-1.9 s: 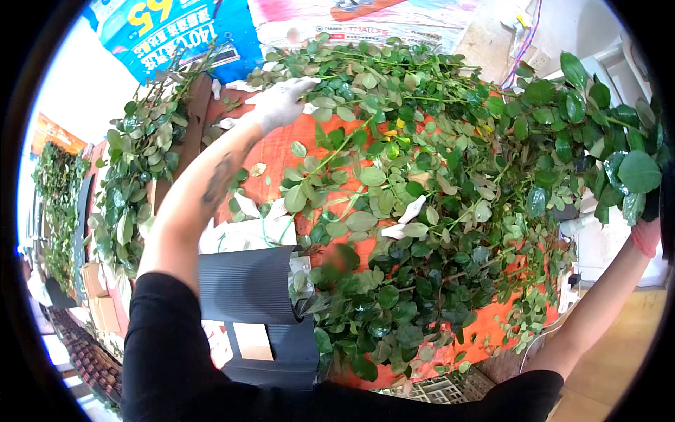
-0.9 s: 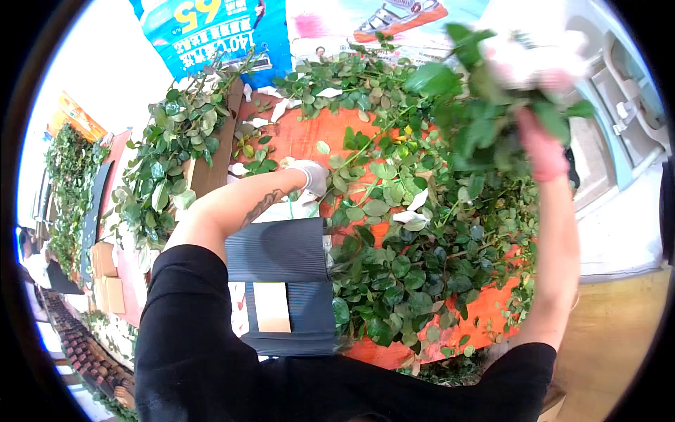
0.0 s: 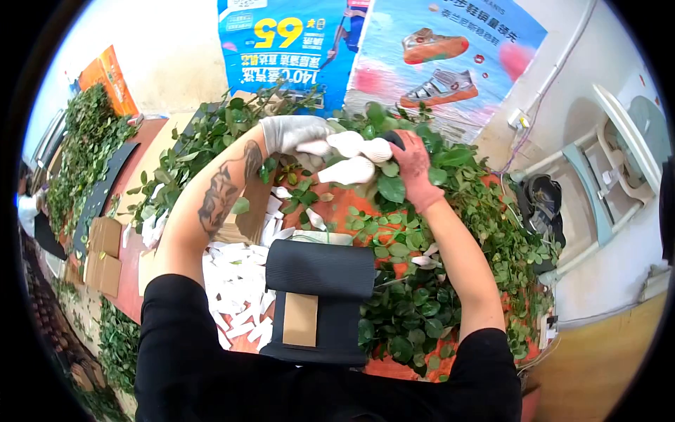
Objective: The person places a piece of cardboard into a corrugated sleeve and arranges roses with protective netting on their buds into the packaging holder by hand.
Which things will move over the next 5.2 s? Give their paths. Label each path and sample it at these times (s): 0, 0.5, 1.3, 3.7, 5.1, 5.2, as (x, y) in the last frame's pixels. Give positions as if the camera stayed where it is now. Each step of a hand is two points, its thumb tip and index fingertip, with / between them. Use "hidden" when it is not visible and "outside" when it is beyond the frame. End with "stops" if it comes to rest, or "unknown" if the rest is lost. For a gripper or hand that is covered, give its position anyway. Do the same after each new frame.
bunch of pink roses: (406, 158) (556, 115) (626, 101) (658, 247) (364, 342) (361, 334)
rose with white netted bud: hidden hidden hidden (294, 122) (178, 224) (178, 224)
left hand: (335, 144)/(337, 153) (335, 84)/(348, 90) (480, 172)/(451, 102) (272, 118)/(282, 120) (244, 305)/(252, 290) (260, 306)/(265, 292)
right hand: (386, 161)/(380, 140) (589, 103)/(588, 99) unknown

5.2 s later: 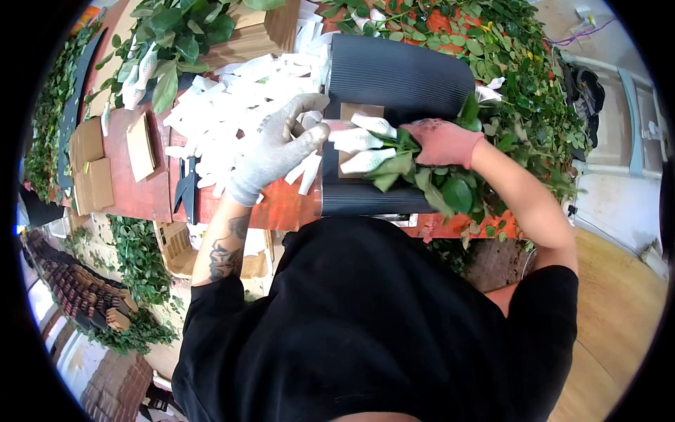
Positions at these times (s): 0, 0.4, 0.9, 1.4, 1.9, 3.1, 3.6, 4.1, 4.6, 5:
bunch of pink roses: (443, 167) (429, 158) (421, 155) (425, 148) (422, 145) (429, 148) (417, 144) (421, 140) (426, 138) (437, 141)
left hand: (327, 125)/(326, 106) (353, 145)/(346, 106) (346, 153)/(332, 147) (344, 161)/(341, 137) (330, 179)/(347, 151) (281, 155)/(283, 148) (338, 181)/(353, 173) (338, 181)/(349, 170) (330, 158)/(329, 151) (339, 165)/(350, 147)
right hand: (416, 155)/(403, 133) (425, 154)/(419, 119) (411, 137)/(405, 114) (446, 141)/(442, 106) (383, 178)/(371, 163) (387, 171)/(379, 159) (388, 162)/(383, 143) (381, 158)/(369, 142) (384, 162)/(371, 137) (383, 156)/(369, 142)

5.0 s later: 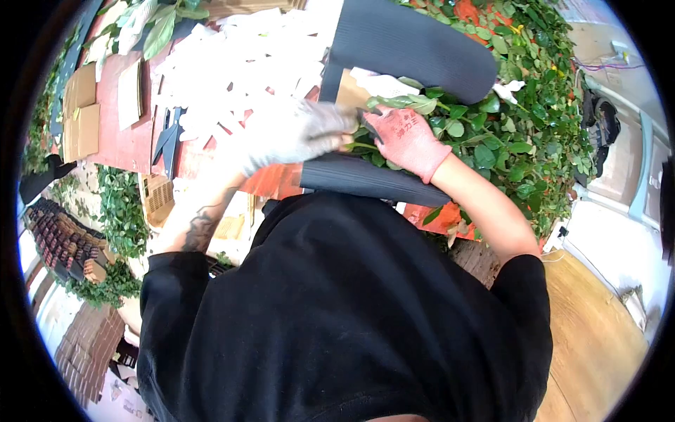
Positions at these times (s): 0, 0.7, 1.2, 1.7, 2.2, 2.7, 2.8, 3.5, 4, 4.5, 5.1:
bunch of pink roses: (443, 127) (430, 132) (422, 127) (428, 131) (430, 137) (426, 132) (430, 130) (427, 146) (438, 145) (425, 136) (431, 151)
rose with white netted bud: hidden hidden hidden (438, 105) (438, 105) (438, 105) (438, 105) (445, 119) (509, 85) (510, 76) (510, 76)
left hand: (329, 134)/(344, 115) (339, 148)/(349, 136) (338, 150)/(349, 136) (332, 115)/(342, 98) (261, 87)/(265, 71) (351, 131)/(365, 113) (355, 131)/(367, 109) (353, 148)/(363, 115) (347, 145)/(363, 112) (347, 147)/(357, 123) (346, 147)/(364, 116)
right hand: (380, 133)/(368, 114) (400, 131)/(404, 105) (383, 120)/(385, 102) (384, 115)/(376, 100) (385, 114)/(376, 104) (375, 146)/(375, 135) (374, 147)/(375, 135) (419, 112)/(412, 90) (498, 88)/(523, 70) (410, 114)/(410, 92) unknown

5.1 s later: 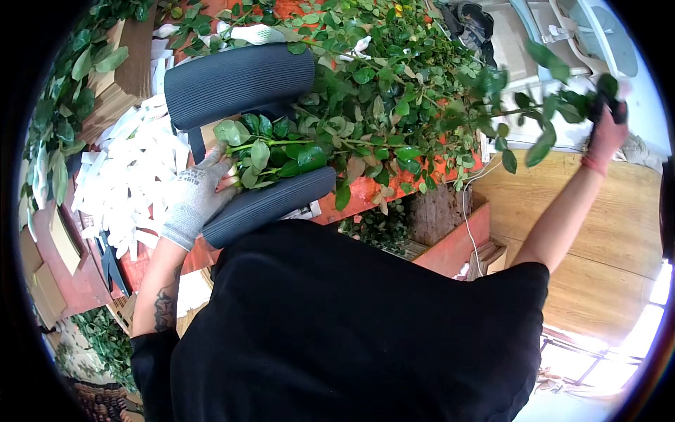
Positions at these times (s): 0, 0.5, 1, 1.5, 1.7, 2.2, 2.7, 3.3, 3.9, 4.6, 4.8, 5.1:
bunch of pink roses: (301, 150) (296, 144) (297, 137) (292, 147) (293, 150) (300, 139) (311, 135) (300, 137) (294, 138) (301, 142) (297, 148) (292, 151)
black corrugated sleeve: (248, 111) (248, 111) (248, 111) (248, 111) (248, 111) (253, 72) (243, 102) stops
rose with white netted bud: (332, 53) (332, 53) (332, 53) (332, 53) (332, 53) (332, 53) (348, 27) (355, 47) (285, 112) (287, 114) (287, 119) (282, 122)
left hand: (230, 191)/(231, 157) (229, 190)/(229, 171) (228, 189)/(227, 166) (193, 149)/(191, 144) (142, 171)/(141, 161) (233, 165)/(221, 130) (238, 188)/(225, 122) (244, 188)/(219, 136) (243, 189)/(219, 146) stops
right hand: (603, 98)/(609, 89) (249, 141)/(224, 117) (250, 138)/(233, 121) (250, 133)/(237, 120) (252, 133)/(234, 121) (293, 39)/(280, 17) (359, 24)/(351, 18) (390, 65)/(365, 35) (247, 133)/(232, 118) (245, 128)/(229, 121) (245, 130)/(228, 120) (242, 131)/(226, 126)

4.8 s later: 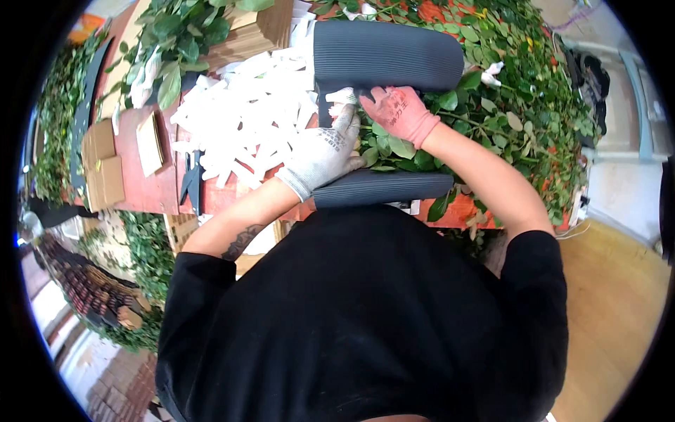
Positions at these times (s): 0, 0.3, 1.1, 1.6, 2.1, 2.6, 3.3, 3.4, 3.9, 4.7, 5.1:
left hand: (359, 161)/(354, 117) (361, 162)/(356, 114) (332, 95)/(326, 102) (314, 98)/(311, 108) (271, 113)/(276, 93) (331, 105)/(352, 91) (324, 111)/(351, 92) (327, 109)/(358, 95) (325, 119)/(354, 112) (349, 143)/(353, 131) (350, 156)/(350, 140)
right hand: (377, 109)/(363, 94) (376, 109)/(361, 98) (376, 108)/(368, 98) (374, 104)/(365, 91) (374, 104)/(357, 90) (376, 103)/(372, 95) (377, 113)/(372, 107) (377, 113)/(374, 106) (373, 127)/(371, 122) (378, 156)/(377, 144) (369, 117)/(370, 103)

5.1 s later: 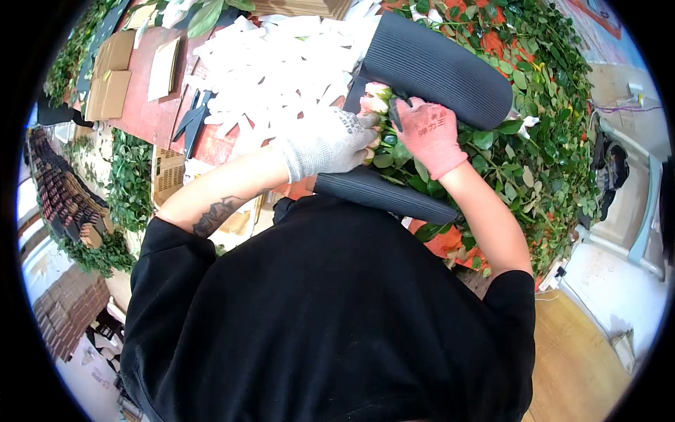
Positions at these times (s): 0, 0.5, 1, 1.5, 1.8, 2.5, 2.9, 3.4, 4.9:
bunch of pink roses: (432, 153) (435, 152) (433, 152) (433, 154) (426, 151) (443, 154) (486, 183) (484, 221) (484, 221)
black corrugated sleeve: (427, 95) (427, 95) (427, 95) (427, 95) (427, 95) (449, 78) (396, 164) (423, 137) (405, 131)
brown cardboard piece: (163, 70) (163, 70) (163, 70) (163, 70) (163, 70) (163, 70) (163, 70) (163, 70) (428, 147)
left hand: (366, 154)/(371, 137) (360, 153)/(368, 134) (368, 144)/(384, 118) (365, 145)/(381, 119) (359, 121)/(374, 111) (357, 128)/(386, 123) (354, 143)/(375, 131) (237, 127)/(243, 107) (362, 203)/(402, 182)
right hand: (397, 121)/(404, 108) (392, 123)/(403, 112) (395, 122)/(407, 111) (408, 107)/(409, 108) (452, 96)/(462, 69) (582, 70)/(579, 48) (466, 114)/(430, 94) (381, 144)/(373, 117) (435, 180)/(433, 146)

